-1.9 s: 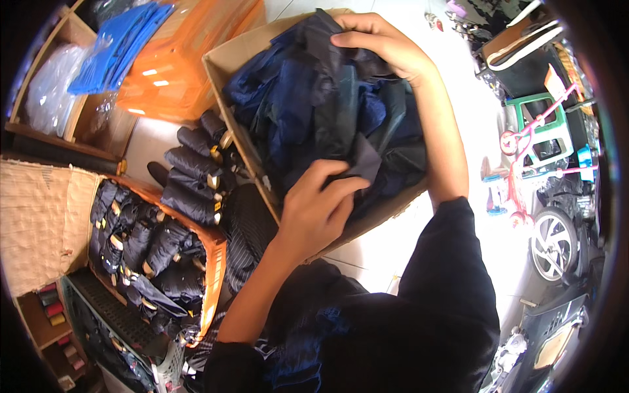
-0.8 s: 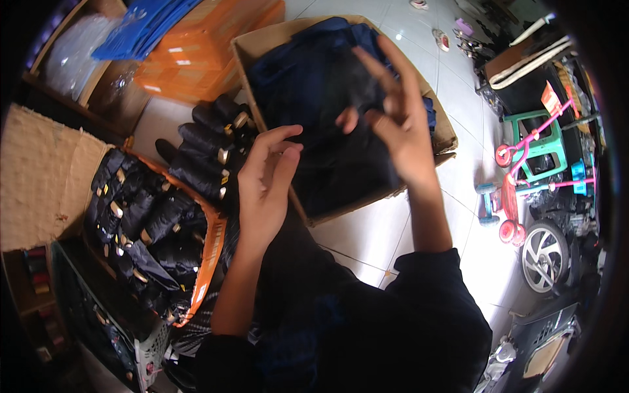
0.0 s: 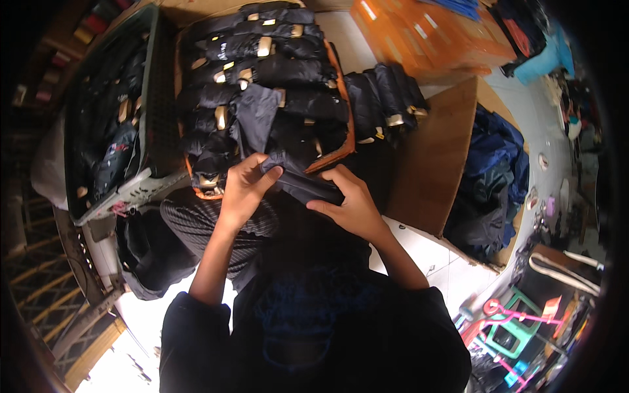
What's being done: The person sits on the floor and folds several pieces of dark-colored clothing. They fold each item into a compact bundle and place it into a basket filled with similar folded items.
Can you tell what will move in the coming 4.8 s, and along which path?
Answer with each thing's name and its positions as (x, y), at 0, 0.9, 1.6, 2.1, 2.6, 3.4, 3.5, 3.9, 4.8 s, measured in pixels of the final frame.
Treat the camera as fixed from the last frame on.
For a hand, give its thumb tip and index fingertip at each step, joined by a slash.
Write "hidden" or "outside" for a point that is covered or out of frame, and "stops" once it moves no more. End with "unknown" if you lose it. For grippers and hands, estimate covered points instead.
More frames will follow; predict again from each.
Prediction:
dark gray fabric umbrella sleeve: (300, 182) (227, 188) (205, 215) stops
dark gray fabric umbrella sleeve: (255, 118) (255, 118) (351, 165) (348, 170) (335, 179) (320, 188) (326, 184) (335, 179) (337, 201)
black folded umbrella: (288, 133) (288, 133) (288, 133) (285, 131) (269, 147) (365, 224) (366, 233) (368, 246) (369, 251)
left hand: (277, 167)/(276, 160) (187, 186)/(187, 182) (180, 199)/(167, 194) (289, 121)/(255, 121) (276, 148)/(246, 134) (294, 202)/(304, 193) (298, 202)/(307, 194) (311, 204)/(323, 193) (342, 203)/(341, 203)
right hand: (315, 193)/(322, 181) (281, 162)/(287, 160) (368, 146)/(369, 144) (362, 164)/(365, 162) (345, 177)/(351, 168) (379, 209)/(349, 190) (376, 219)/(345, 198) (368, 237)/(337, 219) (370, 249)/(345, 216)

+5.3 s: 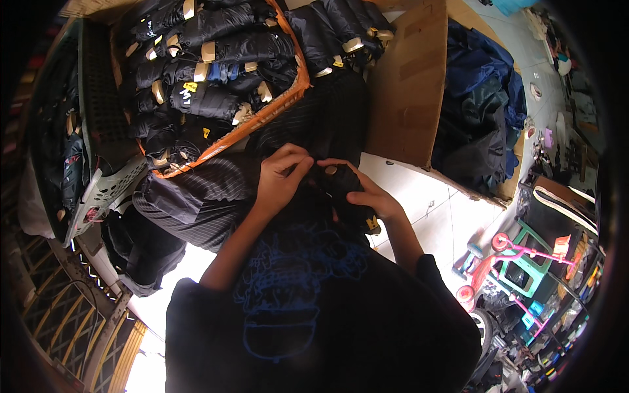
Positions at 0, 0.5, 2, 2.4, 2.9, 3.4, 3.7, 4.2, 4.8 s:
dark gray fabric umbrella sleeve: (285, 149) (278, 155) (292, 148) (288, 151) (270, 143) (268, 142) (272, 136) (274, 131) (283, 141)
black folded umbrella: (347, 198) (337, 198) (327, 187) (324, 186) (314, 186) (314, 181) (312, 171) (306, 173) (298, 195)
left hand: (311, 162)/(311, 161) (302, 162)/(301, 157) (294, 167)/(291, 169) (291, 171)/(285, 174) (284, 167)/(278, 165) (282, 159)/(278, 162) (285, 156)/(284, 155) (286, 161)/(284, 161) (275, 175)/(275, 173)
right hand: (346, 200)/(321, 162) (327, 209)/(312, 163) (307, 189)/(324, 154) (305, 192)/(321, 155) (299, 184)/(304, 164) (299, 173)/(308, 151) (299, 170)/(317, 142) (296, 169)/(316, 143) (308, 199)/(314, 169)

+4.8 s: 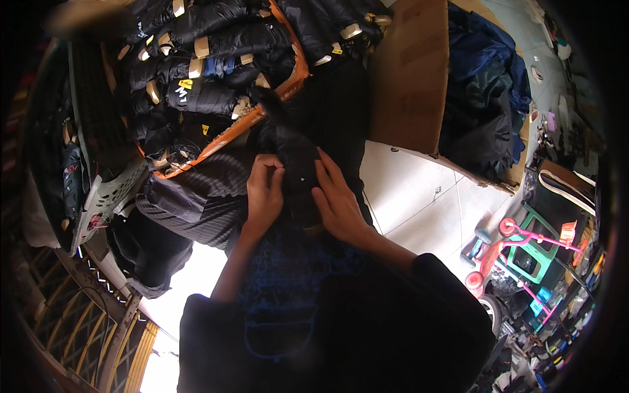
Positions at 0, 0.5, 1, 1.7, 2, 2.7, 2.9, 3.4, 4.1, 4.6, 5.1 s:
dark gray fabric umbrella sleeve: (285, 133) (298, 128) (314, 134) (316, 133) (315, 135) (291, 138) (277, 141) (288, 147) (288, 142) (299, 138) (298, 139)
black folded umbrella: (303, 187) (313, 190) (320, 191) (317, 191) (317, 193) (308, 185) (299, 189) (308, 194) (308, 192) stops
left hand: (279, 168)/(278, 166) (289, 174)/(289, 171) (302, 178)/(306, 173) (297, 176)/(298, 173) (295, 181)/(295, 177) (301, 163)/(304, 150) (287, 164)/(307, 155) (303, 179)/(316, 166) (304, 196)/(310, 179) (300, 192)/(304, 184) (304, 197)/(307, 194)
right hand: (314, 191)/(318, 159) (332, 190)/(330, 167) (341, 185)/(340, 167) (332, 177)/(335, 171) (333, 180)/(333, 177) (303, 193)/(308, 168) (304, 211)/(311, 171) (306, 211)/(322, 185) (317, 189)/(312, 170) (317, 196)/(322, 173) (311, 194)/(322, 174)

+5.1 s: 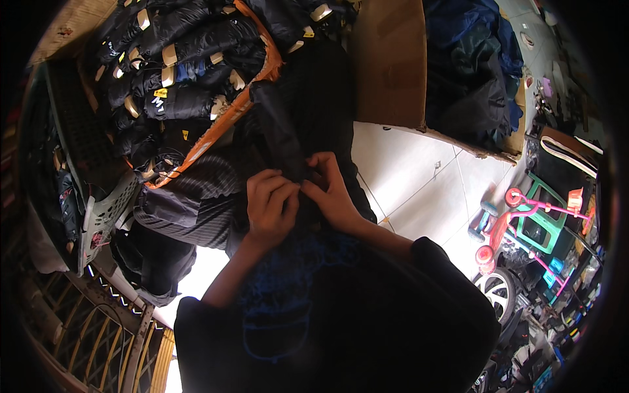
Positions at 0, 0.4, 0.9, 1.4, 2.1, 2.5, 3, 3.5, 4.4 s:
dark gray fabric umbrella sleeve: (279, 130) (282, 126) (282, 137) (260, 163) (261, 177) (265, 188) (274, 180) (276, 176) (289, 180)
black folded umbrella: (299, 180) (297, 177) (284, 184) (274, 195) (272, 199) (276, 205) (283, 200) (283, 194) (291, 191)
left hand: (292, 188)/(294, 186) (292, 184)/(293, 176) (266, 169)/(257, 152) (278, 185)/(279, 175) (287, 212)/(275, 200) (295, 226)/(287, 212) (288, 225)/(280, 210) (275, 219)/(272, 206) (282, 221)/(282, 207)
right hand: (300, 185)/(309, 162) (300, 179)/(309, 153) (289, 166)/(282, 154) (280, 204)/(283, 175) (262, 210)/(259, 191) (267, 218)/(263, 196) (271, 209)/(269, 201) (278, 204)/(281, 188) (313, 209)/(313, 202)

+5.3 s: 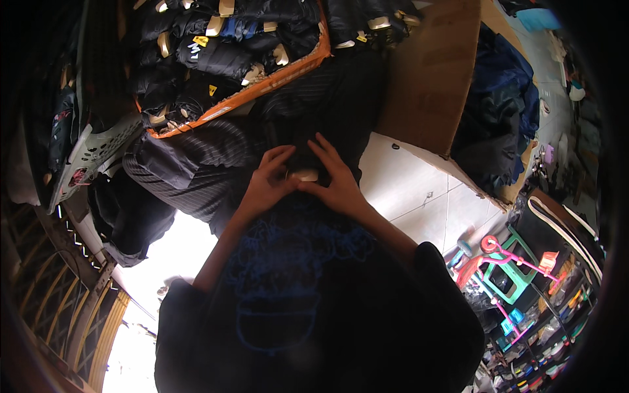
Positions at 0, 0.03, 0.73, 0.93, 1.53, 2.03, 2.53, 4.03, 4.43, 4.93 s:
dark gray fabric umbrella sleeve: (168, 163) (168, 163) (168, 163) (168, 163) (168, 163) (168, 163) (168, 163) (153, 151) (147, 138) (172, 96)
dark gray fabric umbrella sleeve: (303, 152) (304, 152) (308, 155) (309, 153) (311, 154) (307, 151) (344, 14) (337, 10) stops
black folded umbrella: (304, 157) (305, 158) (309, 160) (309, 159) (311, 158) (308, 157) (344, 20) (337, 12) stops
black folded umbrella: (265, 6) (265, 6) (265, 6) (265, 6) (265, 6) (265, 6) (265, 6) (265, 6) (259, 10) (279, 58)
left hand: (294, 182)/(291, 149) (296, 184)/(293, 149) (305, 186)/(299, 149) (304, 186)/(300, 151) (305, 177)/(307, 151) (302, 179)/(305, 164) (272, 122)/(275, 104) (148, 156)/(133, 146) (153, 151)/(147, 139) (215, 118)/(174, 87)
right hand: (301, 187)/(311, 143) (300, 189)/(310, 143) (307, 188)/(323, 144) (302, 191)/(318, 146) (304, 182)/(323, 138) (305, 193)/(312, 155) (345, 37)/(365, 23) (262, 5)/outside (257, 33)/(267, 0) (297, 53)/(280, 51)

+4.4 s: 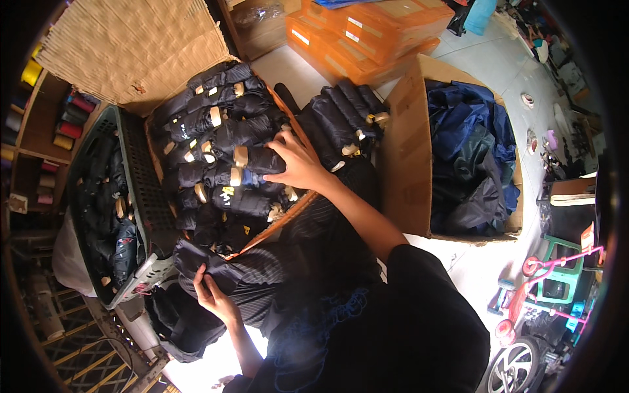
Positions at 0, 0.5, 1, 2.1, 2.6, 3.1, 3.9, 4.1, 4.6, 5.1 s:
dark gray fabric umbrella sleeve: (201, 265) (216, 236) (201, 232) (215, 224) (221, 223) (227, 216) (226, 212) (228, 212) (228, 213) (234, 223)
black folded umbrella: (263, 160) (288, 196) (279, 225) (278, 247) (283, 239) (286, 242) (282, 254) (282, 255) (282, 255) (285, 272)
left hand: (207, 275)/(201, 266) (253, 249)/(217, 229) (237, 249)/(226, 238) (242, 232)/(241, 225) (258, 235)/(259, 228) (262, 234)/(252, 222) (242, 241)/(241, 230) (242, 241)/(241, 232) (244, 238)/(243, 230) (257, 256)/(257, 246)
right hand: (267, 177)/(267, 147) (301, 187)/(289, 186) (293, 219)/(271, 206) (276, 251)/(267, 225) (284, 249)/(266, 209) (269, 242)/(271, 212) (265, 245)/(267, 228) (267, 245)/(269, 228) (268, 246)/(271, 226) (271, 256)/(276, 236)

